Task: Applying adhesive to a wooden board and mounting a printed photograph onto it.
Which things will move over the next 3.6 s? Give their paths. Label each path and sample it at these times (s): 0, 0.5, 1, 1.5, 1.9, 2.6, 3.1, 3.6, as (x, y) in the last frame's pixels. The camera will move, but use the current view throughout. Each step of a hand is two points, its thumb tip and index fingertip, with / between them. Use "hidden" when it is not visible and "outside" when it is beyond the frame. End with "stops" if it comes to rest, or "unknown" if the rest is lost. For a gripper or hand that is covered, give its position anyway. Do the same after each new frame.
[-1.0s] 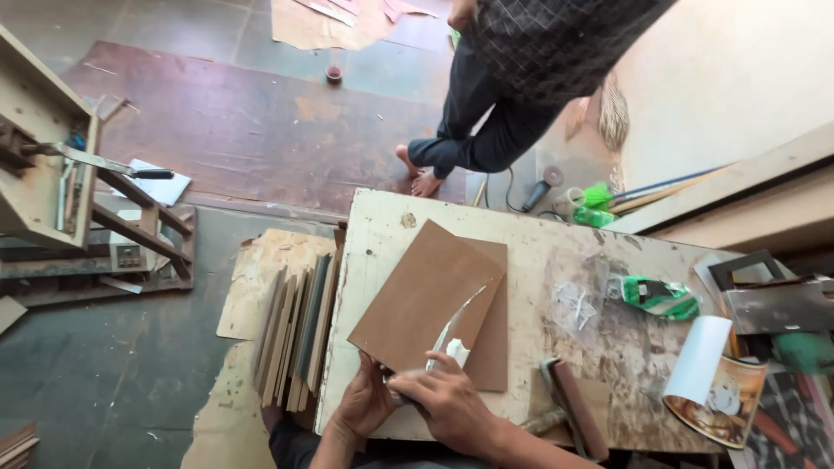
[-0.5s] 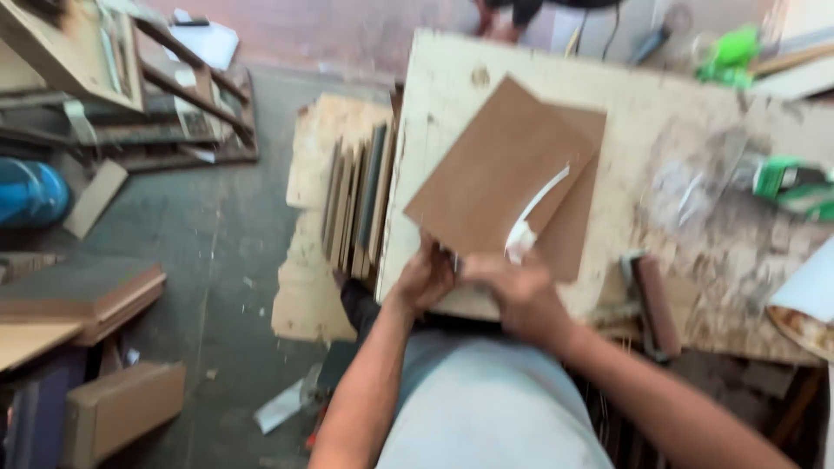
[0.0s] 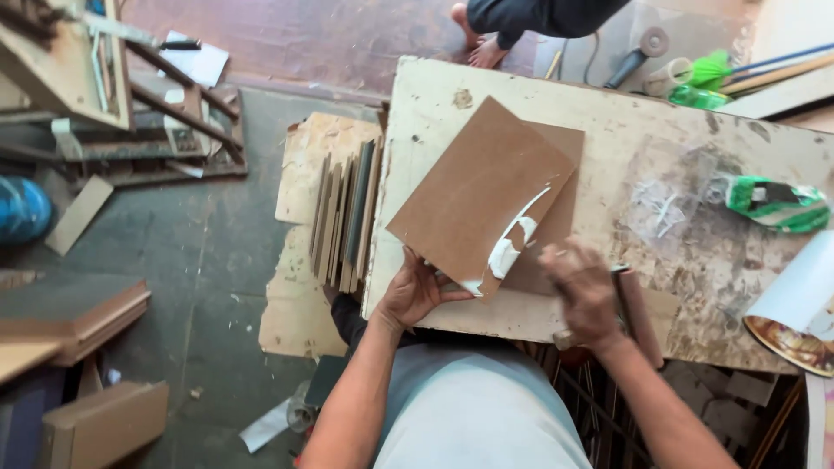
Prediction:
brown wooden board: (480, 193) (483, 186) (481, 182) (473, 185) (475, 187) (484, 183) (517, 178) (508, 187)
black flat glue scraper: (556, 264) (446, 238) (490, 214) (517, 232) (553, 171) (578, 262) (599, 198) (599, 198)
left hand: (404, 245)/(447, 235) (404, 247)/(446, 238) (404, 247)/(444, 237) (399, 241)/(437, 230) (413, 246)/(446, 238) (432, 246)/(443, 230) (457, 255)/(456, 267) (447, 232)/(444, 225)
right hand: (562, 266)/(551, 246) (470, 231)/(466, 221) (506, 230)/(499, 222) (523, 240)/(516, 219) (557, 170)/(553, 156) (612, 248)/(596, 237) (566, 241)/(588, 217) (522, 257)/(559, 215)

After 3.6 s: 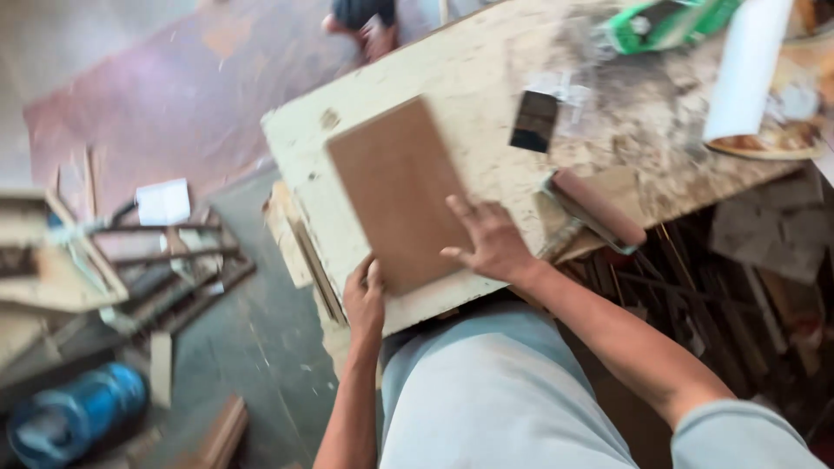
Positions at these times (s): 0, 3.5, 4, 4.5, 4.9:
brown wooden board: (400, 193) (265, 258) stops
printed colour photograph: (769, 89) (193, 354) (288, 268) (357, 270) (357, 284)
left hand: (376, 264)/(376, 254) (102, 346)/(83, 342) (231, 185)/(227, 177) (309, 183)/(312, 183) (337, 192)/(330, 193)
right hand: (446, 252)/(454, 194) (365, 277)/(361, 274) unknown

